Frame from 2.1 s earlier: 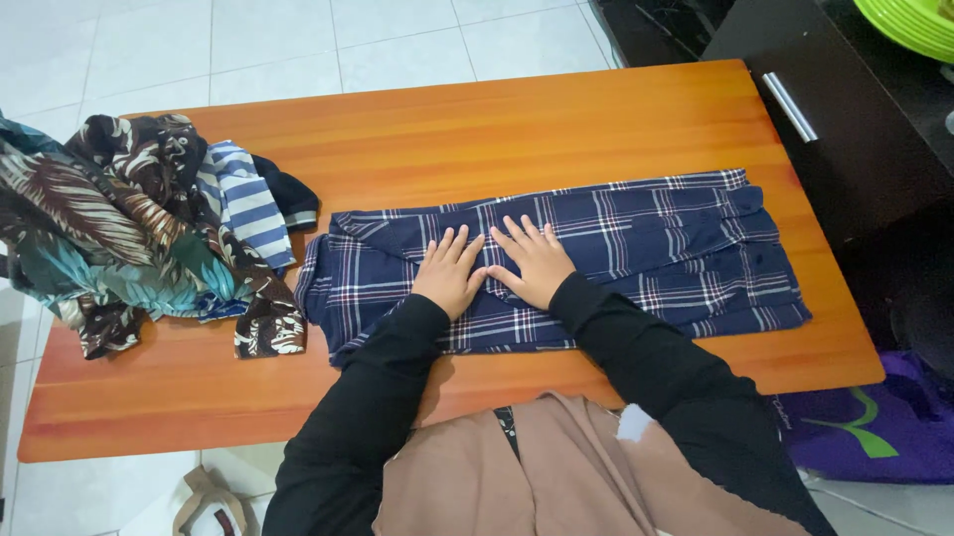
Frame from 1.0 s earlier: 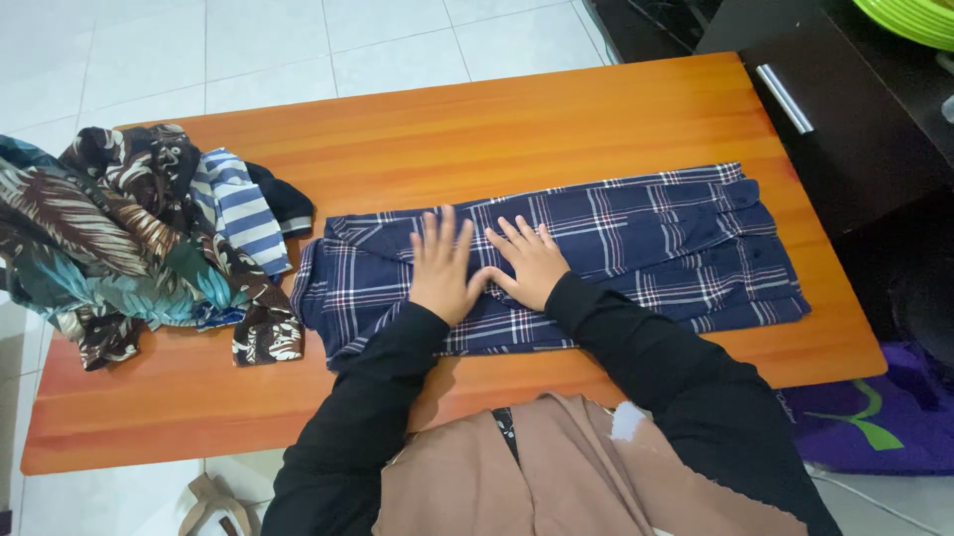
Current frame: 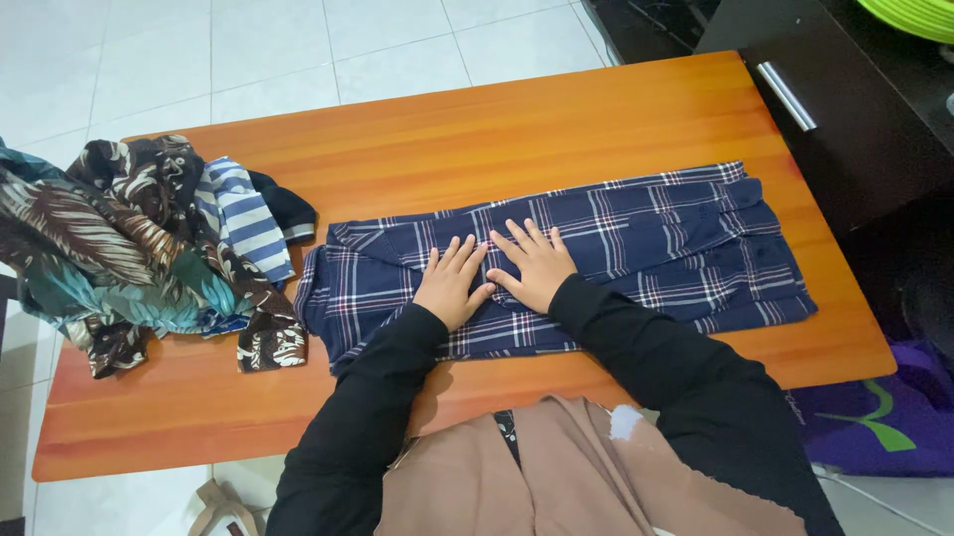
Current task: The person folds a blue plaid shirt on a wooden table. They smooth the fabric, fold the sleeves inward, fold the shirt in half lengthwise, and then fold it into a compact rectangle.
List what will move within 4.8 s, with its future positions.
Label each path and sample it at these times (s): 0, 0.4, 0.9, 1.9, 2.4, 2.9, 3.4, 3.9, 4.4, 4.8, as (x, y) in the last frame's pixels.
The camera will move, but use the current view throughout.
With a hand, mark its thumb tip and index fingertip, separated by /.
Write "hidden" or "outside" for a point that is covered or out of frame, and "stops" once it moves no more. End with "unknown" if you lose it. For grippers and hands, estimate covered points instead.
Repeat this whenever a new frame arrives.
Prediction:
right hand: (491, 274)/(494, 234) (490, 278)/(493, 234) (488, 279)/(487, 236) (489, 281)/(490, 233) (490, 280)/(491, 222) (489, 281)/(482, 238) (490, 281)/(483, 239) (489, 281)/(483, 240) (494, 280)/(493, 236) (599, 222)/(615, 195)

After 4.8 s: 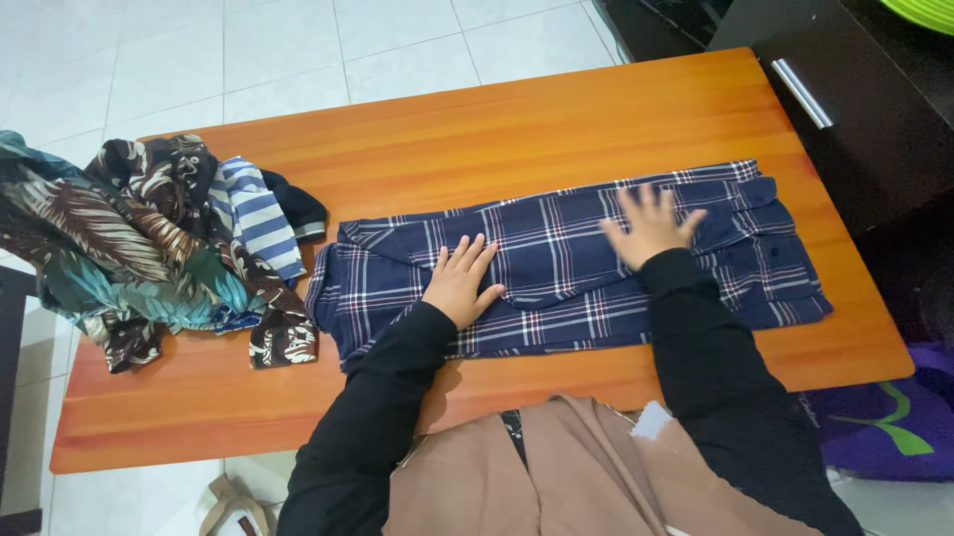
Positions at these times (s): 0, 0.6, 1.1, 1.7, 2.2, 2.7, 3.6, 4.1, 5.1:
left hand: (502, 286)/(495, 244) (502, 287)/(493, 243) (502, 287)/(495, 243) (502, 287)/(495, 243) (451, 260)/(452, 234) (426, 242)/(410, 209) (487, 294)/(483, 249) stops
right hand: (608, 218)/(625, 191) (520, 253)/(514, 216) (631, 206)/(640, 178) (515, 262)/(508, 218) (511, 280)/(504, 239) (511, 278)/(504, 239) (631, 197)/(668, 167) (614, 199)/(647, 154) (606, 209)/(634, 174)

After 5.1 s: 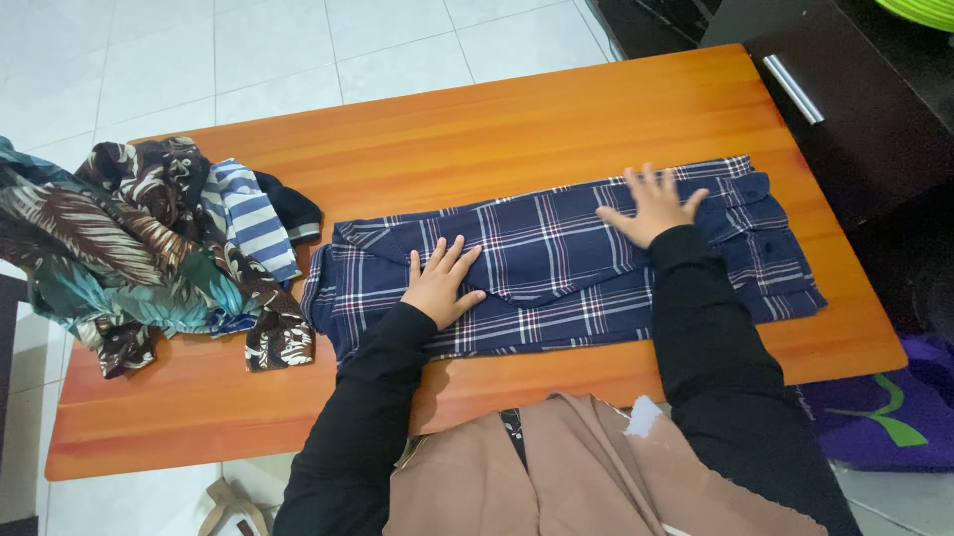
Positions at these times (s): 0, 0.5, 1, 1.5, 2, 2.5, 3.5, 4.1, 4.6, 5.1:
right hand: (600, 206)/(627, 171) (617, 190)/(659, 132) (511, 279)/(501, 239) (597, 217)/(613, 183) (629, 186)/(671, 131) (504, 282)/(493, 245) (506, 282)/(497, 239) (505, 281)/(496, 241) (512, 279)/(507, 240) (631, 211)/(646, 176)

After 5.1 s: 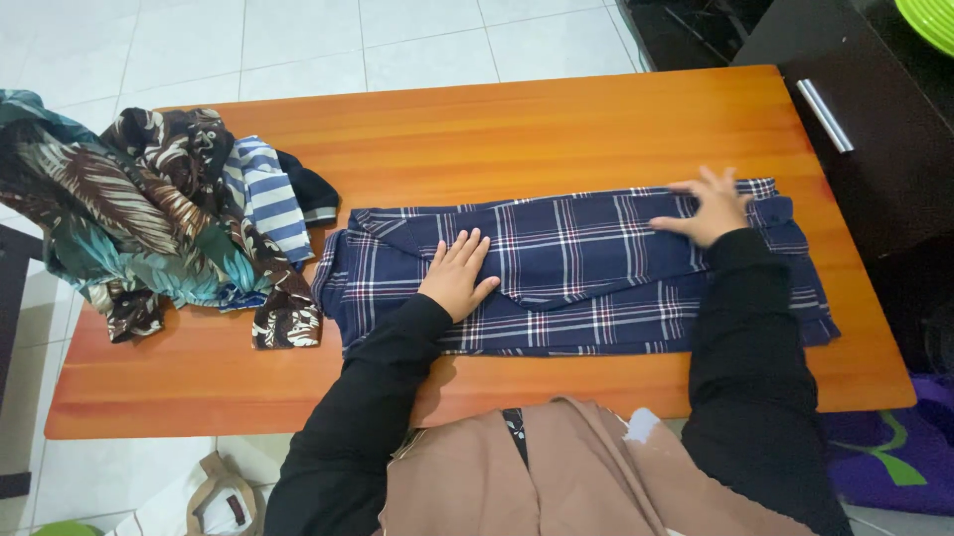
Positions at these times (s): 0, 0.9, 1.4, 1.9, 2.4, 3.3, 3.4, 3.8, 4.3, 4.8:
left hand: (497, 279)/(486, 240) (496, 280)/(487, 241) (440, 246)/(430, 223) (442, 235)/(421, 194) (522, 299)/(517, 250) (523, 300)/(517, 253) (522, 296)/(515, 255) (455, 251)/(459, 225) (426, 229)/(412, 195) (512, 291)/(508, 245)
right hand: (650, 223)/(668, 190) (529, 293)/(522, 245) (529, 292)/(523, 250) (528, 292)/(522, 251) (567, 253)/(562, 224) (519, 287)/(514, 240) (516, 288)/(509, 245) (521, 285)/(517, 244) (522, 285)/(519, 245) (543, 263)/(538, 232)

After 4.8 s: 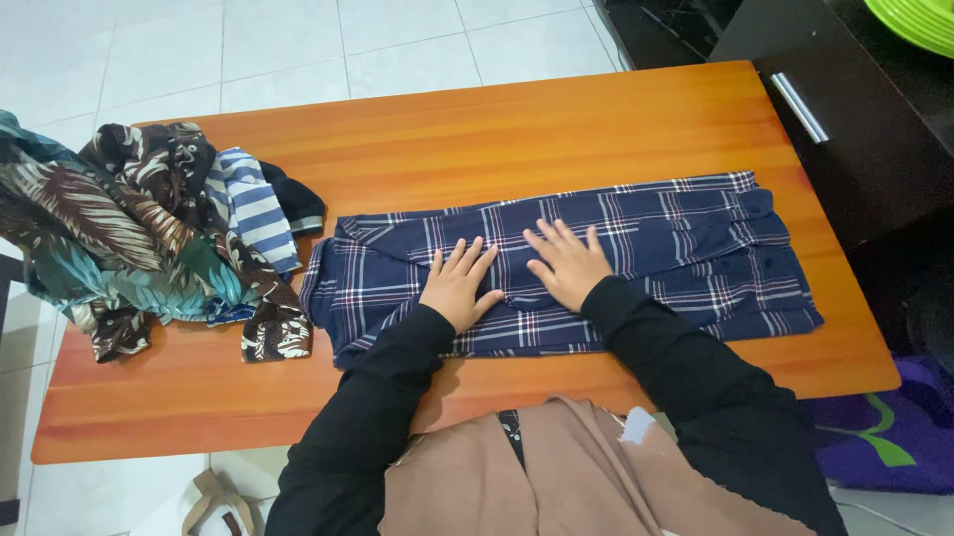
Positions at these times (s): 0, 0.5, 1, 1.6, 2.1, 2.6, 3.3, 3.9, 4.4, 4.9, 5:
left hand: (501, 293)/(495, 247) (503, 293)/(497, 248) (502, 294)/(496, 249) (470, 268)/(477, 245) (381, 230)/(348, 214) (514, 298)/(504, 250) (514, 298)/(506, 252) (513, 297)/(504, 254) (512, 298)/(505, 252) (413, 246)/(411, 223) (404, 242)/(398, 219)
right hand: (531, 264)/(525, 233) (650, 219)/(671, 192) (543, 253)/(560, 204) (515, 288)/(508, 246) (516, 288)/(508, 247) (516, 288)/(510, 247) (641, 222)/(671, 191) (510, 289)/(505, 244) stops

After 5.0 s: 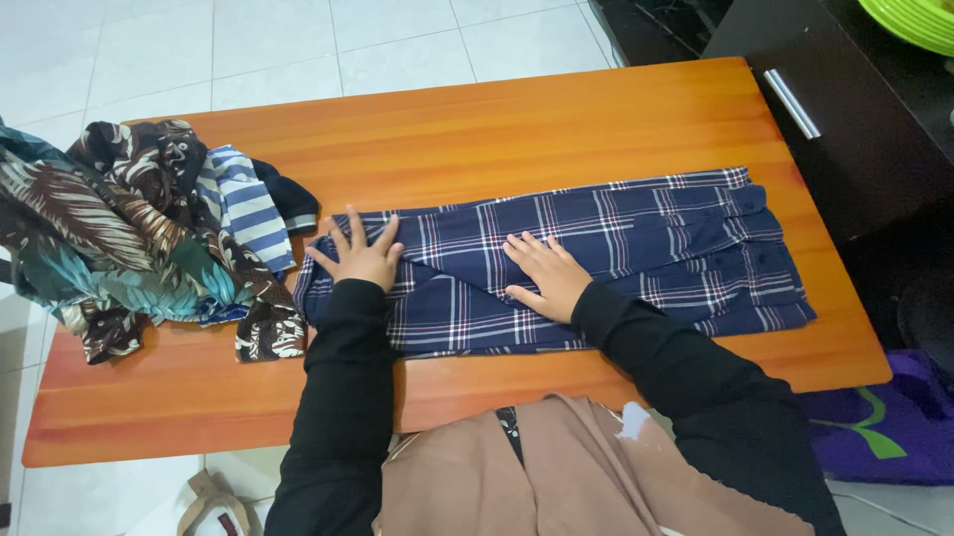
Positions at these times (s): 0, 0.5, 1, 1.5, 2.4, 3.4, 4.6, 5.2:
blue plaid shirt: (559, 270) (559, 270) (559, 270) (559, 270) (567, 263) (547, 231) (505, 241) (496, 224)
left hand: (397, 241)/(391, 217) (371, 239)/(360, 216) (499, 280)/(473, 226) (505, 300)/(497, 248) (511, 300)/(502, 250) (473, 292)/(451, 238) (440, 320)/(444, 317) (431, 268)/(437, 262)
right hand: (509, 290)/(502, 246) (617, 222)/(625, 196) (584, 214)/(639, 160) (529, 280)/(522, 237) (530, 286)/(525, 227) (482, 156)/(537, 147) (606, 302)/(581, 300) (595, 234)/(577, 233)

